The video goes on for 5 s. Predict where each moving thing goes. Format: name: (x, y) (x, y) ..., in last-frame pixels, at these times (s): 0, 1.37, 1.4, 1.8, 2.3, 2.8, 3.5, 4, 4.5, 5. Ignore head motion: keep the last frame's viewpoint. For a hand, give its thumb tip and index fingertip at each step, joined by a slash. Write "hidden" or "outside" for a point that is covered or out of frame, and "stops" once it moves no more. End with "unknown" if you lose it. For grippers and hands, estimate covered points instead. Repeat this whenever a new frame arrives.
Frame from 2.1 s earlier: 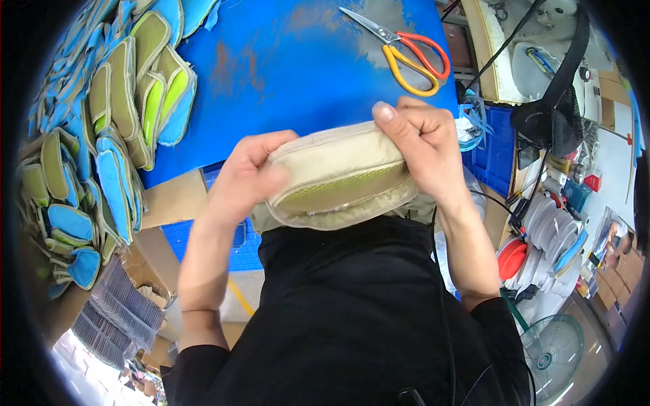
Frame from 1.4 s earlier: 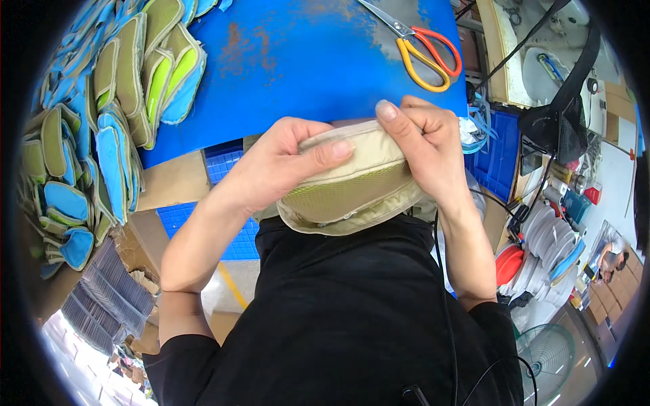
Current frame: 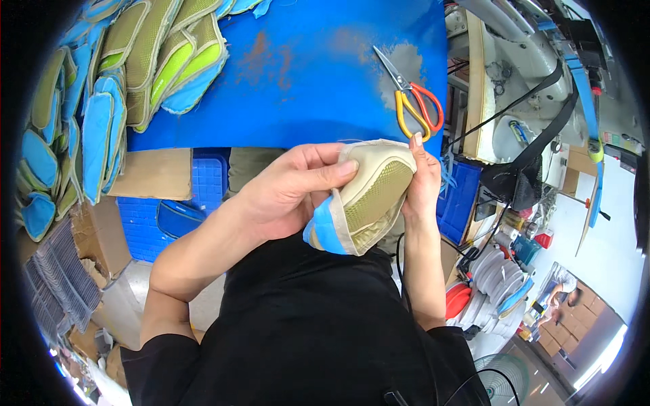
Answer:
beige pouch with green mesh panel: (366, 195) (391, 168) (391, 168) (346, 131) (288, 115) (287, 122) outside outside stops
scissors with red and yellow handles: (406, 91) (406, 91) (406, 91) (406, 91) (406, 91) (406, 91) (406, 91) (409, 120) (551, 109) (553, 93)
left hand: (355, 162)/(377, 158) (332, 167)/(340, 143) (332, 166)/(340, 142) (298, 124)/(300, 102) (237, 118)/(236, 93) (248, 122)/(249, 96) (386, 28)/outside (492, 4)/outside outside outside
right hand: (419, 140)/(396, 150) (449, 142)/(420, 134) (450, 143)/(421, 134) (417, 153)/(411, 128) (394, 179)/(398, 132) (394, 195)/(409, 137) (405, 159)/(425, 132) (405, 152)/(419, 110) (567, 154)/(533, 81) (571, 148)/(518, 66)

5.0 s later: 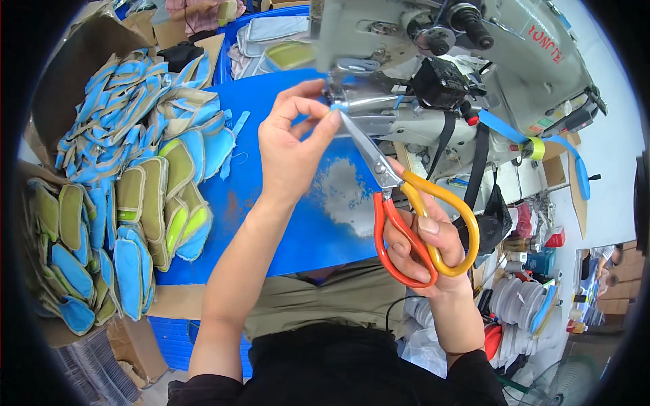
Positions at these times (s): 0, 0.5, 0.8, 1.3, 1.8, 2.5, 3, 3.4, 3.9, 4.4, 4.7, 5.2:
scissors with red and yellow handles: (394, 189) (362, 181) (359, 217) (349, 211) (333, 188) (349, 214) (346, 210) stops
blue and beige zippered fabric loop: hidden hidden hidden hidden hidden (194, 92) (227, 127) (261, 239) (261, 255) (267, 262) (259, 254) (265, 249)
left hand: (339, 116)/(330, 116) (335, 108)/(333, 109) (337, 111)/(330, 105) (302, 327)/(300, 313) (292, 308)/(309, 291) (206, 120)/(193, 117) (183, 157)/(195, 124) (235, 195)/(269, 174) (189, 175)/(229, 154) (187, 178)/(221, 162) (166, 207)/(209, 176) (210, 204)/(255, 186)
right hand: (427, 221)/(382, 169) (372, 218)/(365, 164) (340, 264)/(368, 193) (361, 250)/(359, 226) (352, 243)/(352, 223) (353, 243)/(356, 228) (310, 234)/(323, 201) (272, 290)/(272, 279) (315, 309)/(320, 301) (331, 318)/(335, 308) (341, 300)/(344, 290) (311, 284)/(315, 276)

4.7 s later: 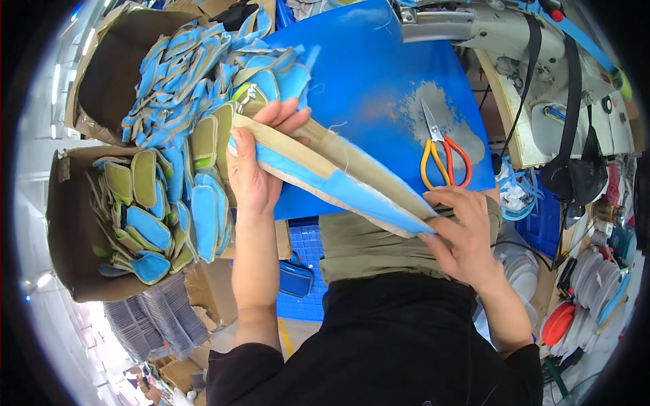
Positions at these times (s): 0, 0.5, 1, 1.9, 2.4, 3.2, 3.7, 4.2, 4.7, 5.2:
blue and beige zippered fabric loop: (335, 178) (344, 174) (355, 191) (342, 186) (339, 185) (341, 170) (346, 176) (344, 184) (352, 189) (353, 193)
stack of blue-backed green mesh panels: (209, 217) (209, 217) (209, 217) (209, 217) (209, 217) (209, 217) (209, 217) (209, 217) (205, 203) (163, 188)
left hand: (228, 135)/(276, 101) (280, 129)/(331, 108) (323, 163)/(342, 142) (344, 172)/(294, 119) (344, 171)/(289, 116) (368, 167)/(319, 113) (345, 174)/(334, 140) (187, 238)/(178, 236) (227, 233)/(209, 218) (155, 220)/(146, 217)
right hand: (428, 239)/(433, 227) (396, 217)/(400, 209) (376, 212)/(383, 210) (378, 211)/(394, 199) (375, 197)/(377, 186) (389, 192)/(394, 194) (378, 185)/(389, 185) (383, 193)/(386, 192) (399, 207)/(402, 204) (400, 212)/(402, 210)

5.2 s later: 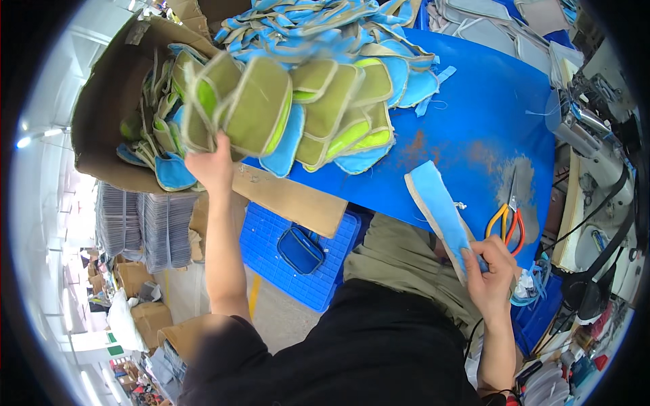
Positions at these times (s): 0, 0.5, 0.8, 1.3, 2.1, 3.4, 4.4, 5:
blue and beige zippered fabric loop: (440, 215) (448, 220) (442, 223) (444, 235) (431, 264) (461, 252) (466, 246) (462, 248)
stack of blue-backed green mesh panels: (242, 105) (329, 82) (336, 94) stops
green mesh panel with blue backing: hidden hidden hidden (308, 78) (461, 236) (485, 224) (483, 222) (477, 226)
left hand: (219, 131)/(209, 122) (303, 97)/(291, 91) (299, 94)/(270, 83) (316, 100)/(302, 93) (460, 251)/(465, 239) (475, 222)/(475, 212) (460, 220)/(451, 211) (449, 220)/(442, 214)
right hand: (468, 252)/(472, 251) (472, 258)/(477, 258) (461, 260)/(465, 257) (460, 276)/(464, 271) (472, 261)/(477, 252) (477, 253)/(480, 251) (490, 252)/(498, 259) (483, 263)/(495, 270)

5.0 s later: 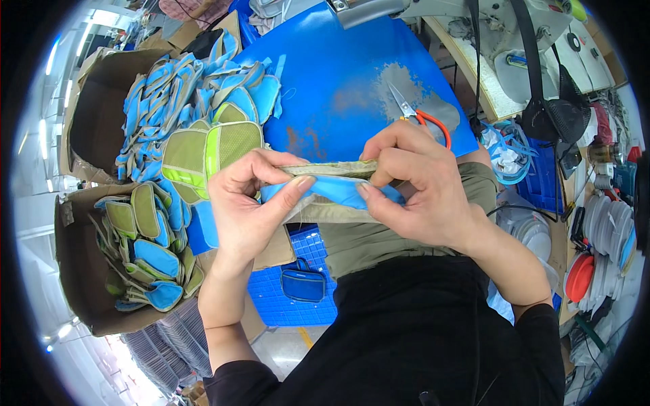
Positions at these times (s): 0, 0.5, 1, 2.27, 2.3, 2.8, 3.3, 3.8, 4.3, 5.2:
blue and beige zippered fabric loop: (333, 198) (332, 198) (350, 186) (349, 187) (349, 188) (346, 206) (363, 253) (359, 244) (314, 100) (312, 51)
green mesh panel with blue backing: (330, 170) (329, 169) (349, 159) (344, 163) (344, 164) (342, 181) (356, 225) (364, 200) (407, 132) (358, 82)
left hand: (306, 185)/(290, 188) (306, 184)/(289, 185) (322, 171)/(308, 172) (320, 176)/(311, 175) (320, 177)/(312, 177) (312, 199)/(297, 207) (319, 241)/(300, 255) (326, 200)/(300, 203) (315, 42)/(300, 33) outside
right hand: (371, 192)/(387, 189) (367, 189)/(391, 186) (375, 174)/(388, 168) (374, 176)/(389, 172) (374, 177)/(390, 174) (382, 193)/(404, 194) (405, 241)/(436, 244) (401, 236)/(378, 206) (363, 84)/(340, 77) (338, 14)/(325, 20)

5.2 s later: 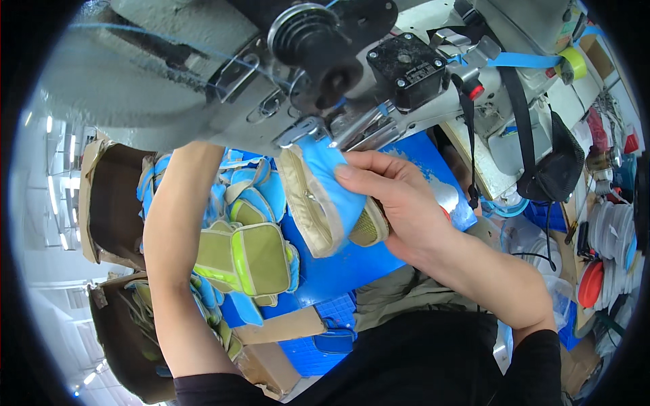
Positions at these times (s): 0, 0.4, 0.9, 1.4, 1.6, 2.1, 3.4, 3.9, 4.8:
blue and beige zippered fabric loop: (323, 195) (330, 190) (342, 208) (359, 236) (362, 244) (323, 261) (368, 244) (365, 246) (361, 236)
green mesh panel with blue backing: (368, 223) (377, 219) (373, 209) (384, 214) (386, 218) (374, 199) (376, 200) (380, 212) (376, 207)
left hand: (259, 69)/(274, 58) (283, 101)/(274, 85) (356, 234)/(362, 221) (365, 303)/(366, 288) (341, 203)/(327, 186) (298, 185)/(279, 183) (400, 305)/(393, 276) (392, 315)/(389, 279) (386, 299)/(384, 272)
right hand: (343, 171)/(330, 164) (352, 165)/(337, 161) (371, 198)/(366, 183) (395, 291)/(405, 295) (378, 310)/(399, 310) (348, 327)/(376, 318) (384, 227)/(384, 210) (355, 187)/(364, 178) (398, 289)/(405, 289)

